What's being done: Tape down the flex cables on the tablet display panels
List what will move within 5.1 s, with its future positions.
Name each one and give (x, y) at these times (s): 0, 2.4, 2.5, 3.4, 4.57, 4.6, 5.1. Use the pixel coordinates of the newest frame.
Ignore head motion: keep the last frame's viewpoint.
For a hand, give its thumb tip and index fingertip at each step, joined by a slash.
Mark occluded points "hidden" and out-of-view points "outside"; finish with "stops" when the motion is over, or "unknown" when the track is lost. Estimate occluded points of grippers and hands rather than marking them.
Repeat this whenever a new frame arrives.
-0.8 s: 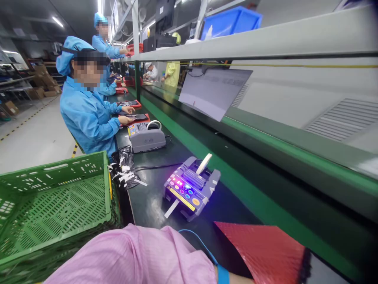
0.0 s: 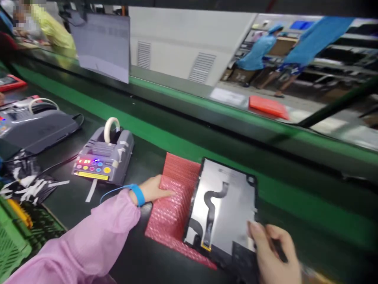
red bubble wrap sleeve: (176, 205) (194, 201) stops
black tweezers: hidden (219, 254) (219, 254) (237, 253) (215, 245) (217, 244) (203, 199)
white tape strip: (92, 190) (92, 190) (92, 190) (92, 190) (183, 236) (181, 247) (186, 199)
left hand: (182, 201)/(177, 196) (171, 223)/(183, 229) unknown

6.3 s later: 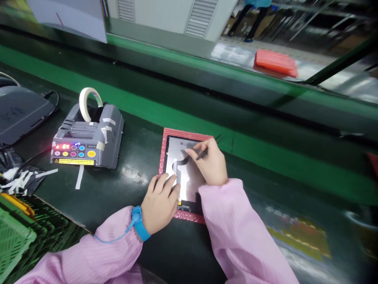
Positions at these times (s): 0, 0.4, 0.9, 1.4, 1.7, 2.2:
tablet display panel with flex cable: (185, 175) (195, 163) (208, 104) stops
red bubble wrap sleeve: (187, 176) (199, 165) (213, 107) stops
black tweezers: (206, 150) (265, 212) (307, 234) (271, 223) (260, 213) (266, 212)
white tape strip: (179, 175) (192, 168) (203, 105) stops
left hand: (178, 201)/(180, 187) (188, 197)/(202, 184) (209, 175)/(215, 163) (208, 222)/(221, 215) stops
right hand: (187, 149)/(203, 153) (247, 197)/(264, 200) (293, 213)/(275, 205) (249, 203)/(248, 209) (243, 195)/(241, 204) (250, 197)/(251, 209)

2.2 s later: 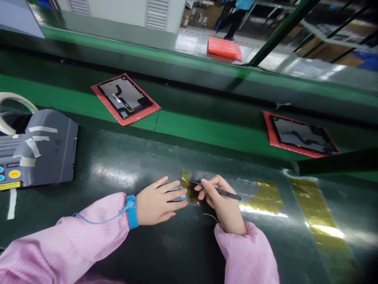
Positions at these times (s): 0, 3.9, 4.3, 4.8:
black tweezers: (217, 191) (180, 175) (177, 193) (175, 196)
tablet display panel with flex cable: (302, 135) (156, 167) stops
red bubble wrap sleeve: (300, 135) (150, 173) (147, 168) (149, 167)
white tape strip: (12, 204) (112, 137) (125, 144) (143, 158)
small yellow tape piece: (185, 177) (165, 161) (150, 189) (149, 194)
left hand: (175, 213)/(186, 205) (131, 161)/(114, 133) (128, 163)/(129, 146) (139, 181)/(143, 156)
right hand: (203, 180)/(208, 190) (187, 174)/(176, 171) (163, 185)/(171, 194) (160, 192)/(167, 199)

